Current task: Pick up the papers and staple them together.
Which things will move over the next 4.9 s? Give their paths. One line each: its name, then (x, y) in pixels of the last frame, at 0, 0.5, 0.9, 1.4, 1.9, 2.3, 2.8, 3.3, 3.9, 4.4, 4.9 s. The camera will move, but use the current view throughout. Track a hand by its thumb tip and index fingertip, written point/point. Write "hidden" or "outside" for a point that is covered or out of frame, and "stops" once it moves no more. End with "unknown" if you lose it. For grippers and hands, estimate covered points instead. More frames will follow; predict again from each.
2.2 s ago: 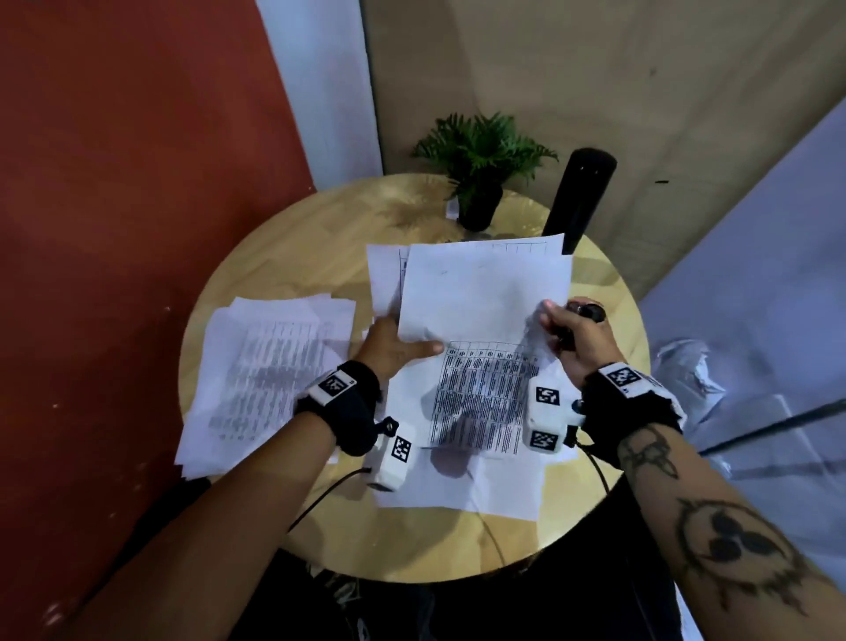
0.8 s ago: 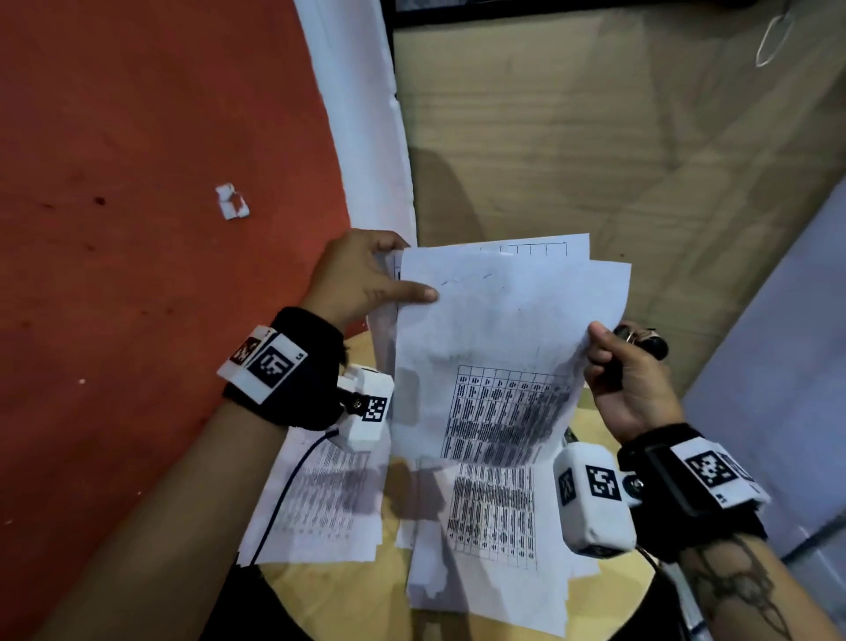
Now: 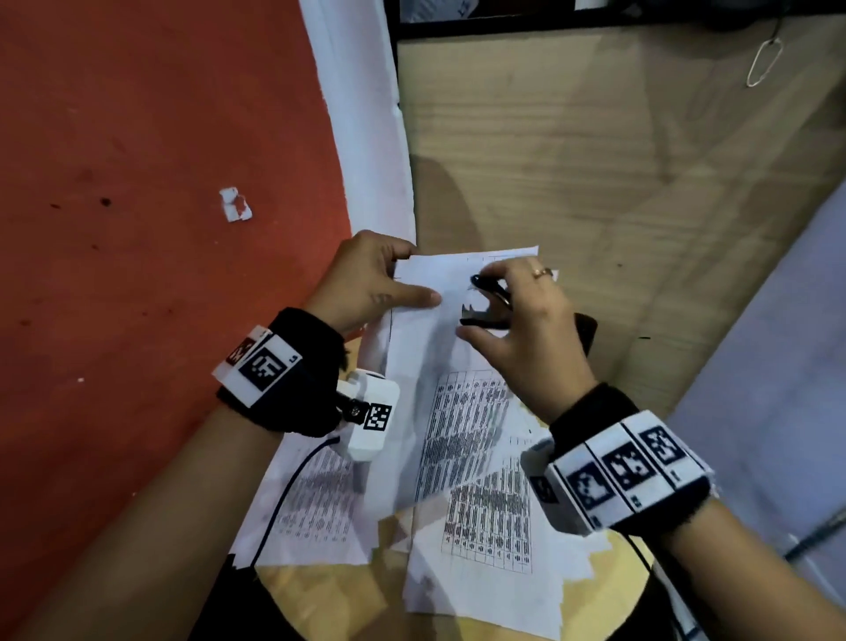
black staple remover: (488, 303) (461, 301) (460, 303) (452, 296) (471, 282) (480, 275) (513, 297) (487, 286) (492, 289) (487, 299) (489, 296)
printed sheets with half-page table: (449, 377) (451, 390) (449, 398) (452, 398) (438, 393) (455, 389) (431, 351) (424, 354) (420, 361) (406, 383) (437, 377)
left hand: (446, 302)/(442, 278) (448, 299)/(451, 280) (446, 306)/(454, 277) (436, 299)/(441, 273) (440, 288)/(446, 266) (440, 284)/(441, 261) (420, 269)/(409, 263) (411, 276)/(405, 263) (419, 281)/(414, 272) (414, 300)/(401, 287) (455, 300)/(438, 303)
right hand: (461, 326)/(478, 281) (461, 318)/(445, 279) (460, 312)/(446, 289) (447, 305)/(440, 278) (437, 298)/(449, 269) (437, 296)/(453, 261) (486, 309)/(503, 288) (449, 302)/(467, 279) (450, 311)/(465, 276) (449, 334)/(457, 283) (450, 324)/(459, 276)

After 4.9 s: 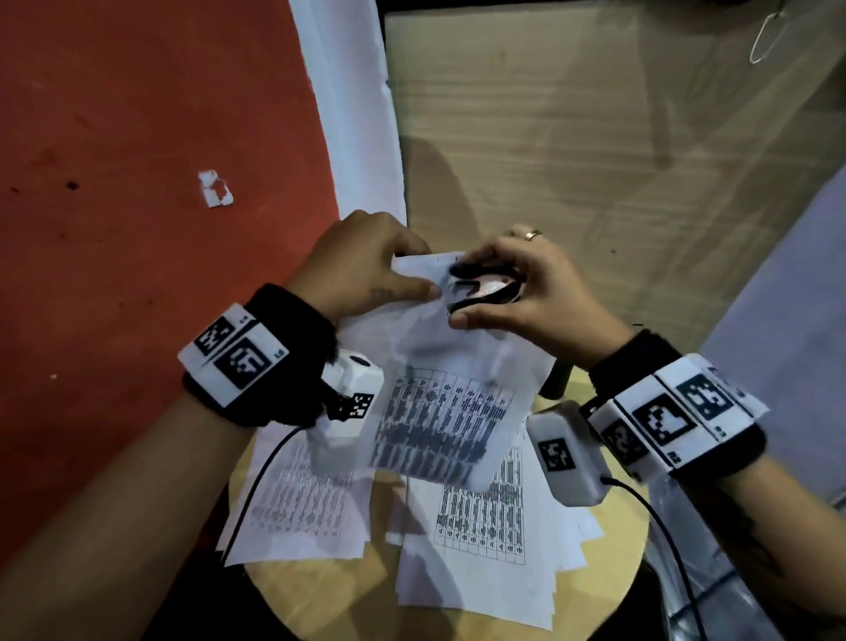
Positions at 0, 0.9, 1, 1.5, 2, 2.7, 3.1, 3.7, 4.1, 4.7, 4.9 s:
black staple remover: (484, 287) (462, 301) (461, 302) (464, 296) (484, 279) (513, 348) (526, 323) (498, 388) (526, 524) (525, 531) (526, 532)
printed sheets with half-page table: (430, 373) (426, 382) (423, 382) (417, 390) (433, 370) (410, 354) (441, 354) (377, 401) (341, 464) (316, 503) (316, 503)
left hand: (448, 290)/(429, 294) (461, 293)/(448, 289) (462, 292)/(446, 289) (447, 300)/(445, 285) (449, 281)/(450, 260) (415, 279)/(395, 281) (343, 286)/(337, 286) (329, 391)/(320, 366) (301, 464)/(260, 419) (454, 470)/(424, 469) (448, 482)/(422, 482)
right hand: (443, 317)/(452, 265) (450, 302)/(441, 273) (449, 303)/(441, 274) (439, 296)/(445, 276) (441, 302)/(461, 251) (484, 375)/(491, 337) (525, 346)/(512, 307) (490, 382)/(494, 380) (515, 503)/(517, 525) (518, 510)/(529, 531) (518, 510)/(533, 532)

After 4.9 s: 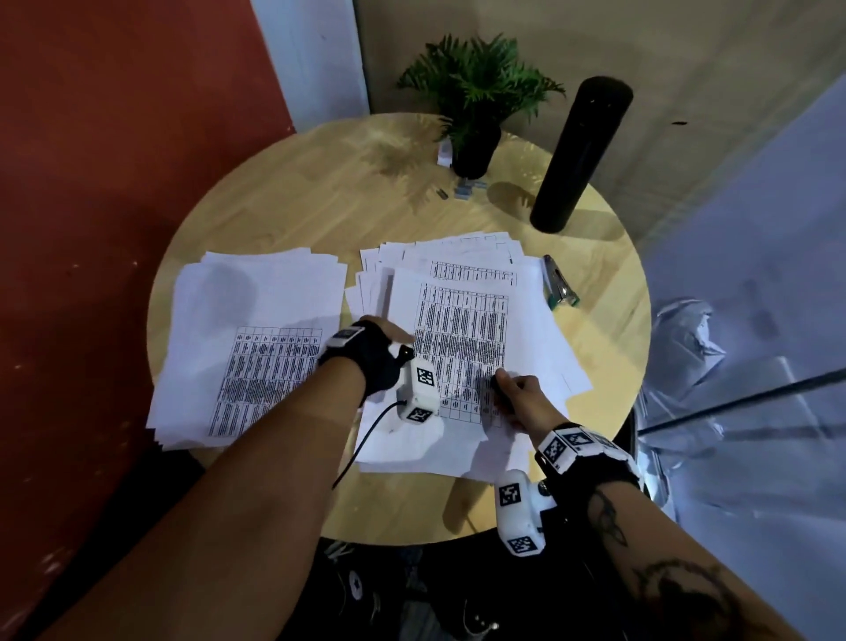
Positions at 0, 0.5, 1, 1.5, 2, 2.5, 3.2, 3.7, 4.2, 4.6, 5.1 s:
black staple remover: (502, 393) (529, 328) (537, 248) (605, 192) (657, 133) outside (399, 2) (377, 18) (385, 14) outside outside
printed sheets with full-page table: (456, 363) (448, 343) (459, 257) (454, 227) (445, 188) (421, 199) (406, 267) (364, 285) (369, 300) (394, 247) (403, 195)
left hand: (414, 339)/(385, 338) (411, 353)/(399, 331) (361, 236)/(324, 199) (327, 75)/outside (358, 30)/outside outside (354, 20)/outside (356, 8)/outside (327, 33)/outside outside outside
right hand: (495, 368)/(511, 393) (522, 320)/(529, 320) (574, 264)/(540, 224) (683, 204)/(595, 161) (801, 175)/(643, 81) outside (385, 79)/outside (381, 89)/outside (358, 55)/outside (320, 28)/outside outside

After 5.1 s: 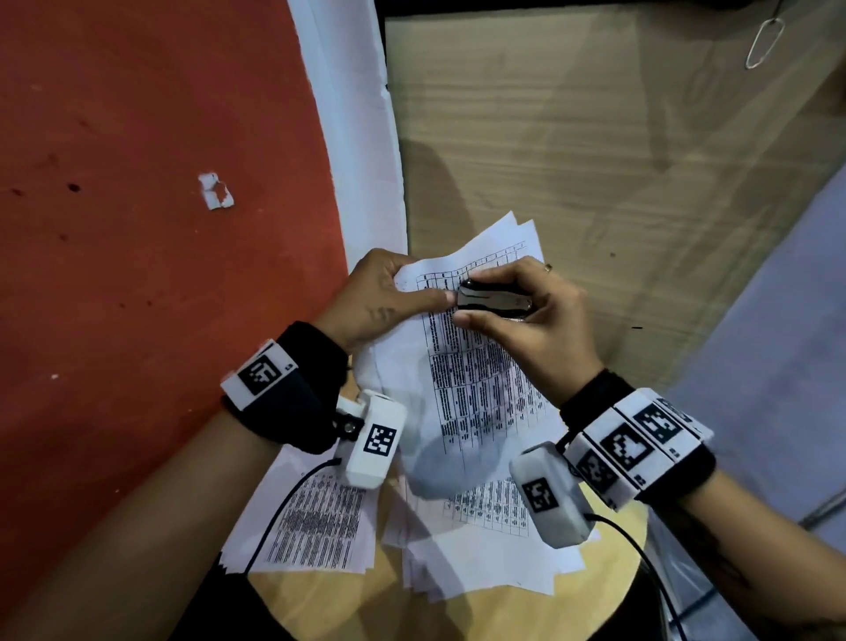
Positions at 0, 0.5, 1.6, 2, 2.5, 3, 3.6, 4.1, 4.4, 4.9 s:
black staple remover: (494, 299) (514, 336) (494, 314) (479, 304) (474, 306) (478, 304) (503, 289) (524, 329) (507, 326) (501, 326)
printed sheets with full-page table: (463, 370) (426, 354) (442, 386) (462, 406) (456, 407) (440, 406) (453, 389) (429, 347) (416, 350) (393, 339)
left hand: (461, 302)/(462, 290) (441, 291)/(423, 290) (459, 310)/(423, 318) (463, 304)/(453, 307) (488, 309)/(473, 304) (459, 312)/(469, 303) (468, 286)/(472, 278) (430, 278)/(424, 277) (420, 287)/(418, 267) (348, 327)/(338, 312)
right hand: (453, 310)/(471, 279) (483, 349)/(505, 322) (460, 347)/(467, 297) (468, 325)/(461, 277) (469, 317)/(461, 288) (460, 311)/(470, 293) (455, 304)/(478, 266) (492, 348)/(498, 318) (491, 358)/(487, 313) (496, 316)/(506, 308)

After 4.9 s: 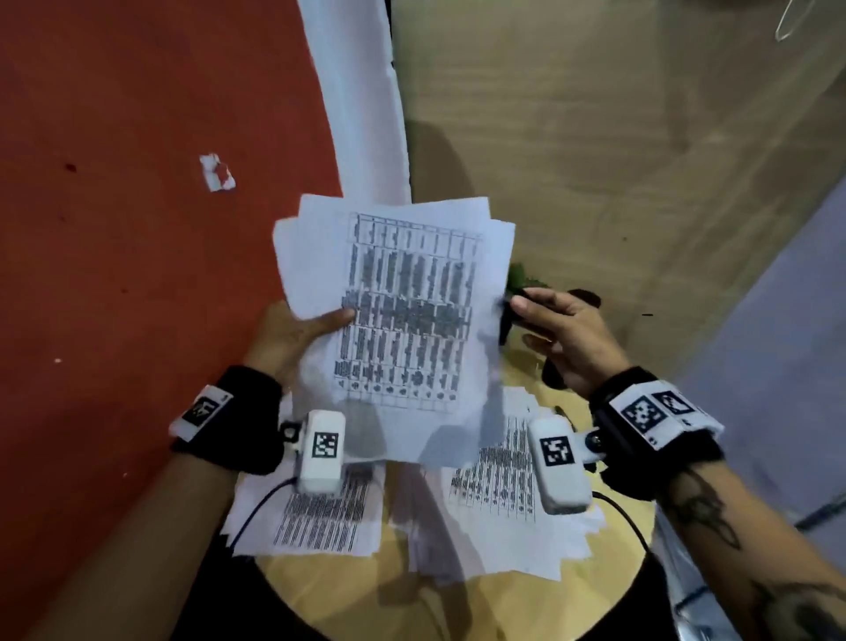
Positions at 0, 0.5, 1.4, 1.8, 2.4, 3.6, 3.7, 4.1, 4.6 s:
black staple remover: (513, 313) (519, 504) (520, 516) (551, 443) (559, 393) (598, 370) (612, 347) (521, 319) (508, 324)
printed sheets with full-page table: (400, 326) (338, 428) (374, 472) stops
printed sheets with full-page table: (492, 496) (492, 496) (492, 496) (493, 442) (496, 401) (517, 384) (520, 366) (485, 382) (492, 407)
left hand: (354, 314)/(343, 299) (286, 436)/(270, 423) (461, 441)/(436, 438) (453, 436)/(453, 423) (435, 383)/(416, 369) (514, 324)/(495, 325) (507, 322)/(497, 321) (481, 311)/(473, 309) (498, 315)/(478, 319)
right hand: (507, 303)/(518, 295) (512, 490)/(509, 507) (517, 492)/(516, 509) (547, 437)/(548, 436) (583, 401)/(561, 377) (630, 377)/(600, 345) (619, 352)/(618, 332) (494, 340)/(512, 293) (499, 337)/(492, 305)

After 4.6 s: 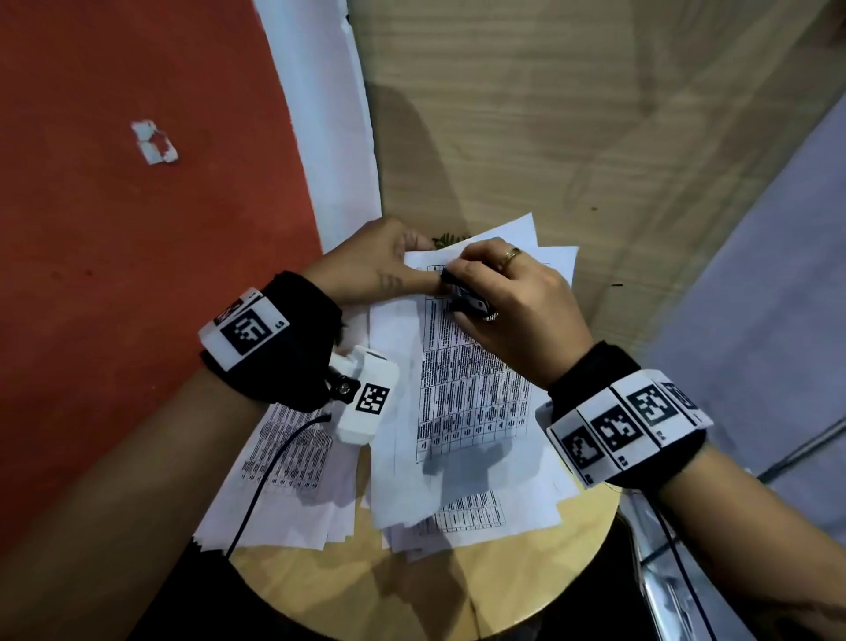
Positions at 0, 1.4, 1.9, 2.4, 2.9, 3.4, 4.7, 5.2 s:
black staple remover: (468, 296) (476, 289) (548, 256) (504, 269) (491, 261) (494, 267) (505, 298) (488, 261)
printed sheets with full-page table: (456, 383) (427, 361) (456, 365) (451, 361) (443, 354) (440, 359) (441, 338) (409, 346)
left hand: (456, 287)/(436, 292) (450, 302)/(454, 289) (443, 294)/(445, 286) (461, 285)/(462, 286) (468, 289)/(452, 300) (471, 287)/(447, 302) (454, 277)/(435, 284) (426, 296)/(410, 298)
right hand: (459, 311)/(450, 276) (449, 307)/(456, 272) (505, 250)/(521, 199) (453, 288)/(488, 265) (438, 279)/(475, 257) (466, 297)/(475, 290) (485, 306)/(501, 279) (463, 278)/(478, 235)

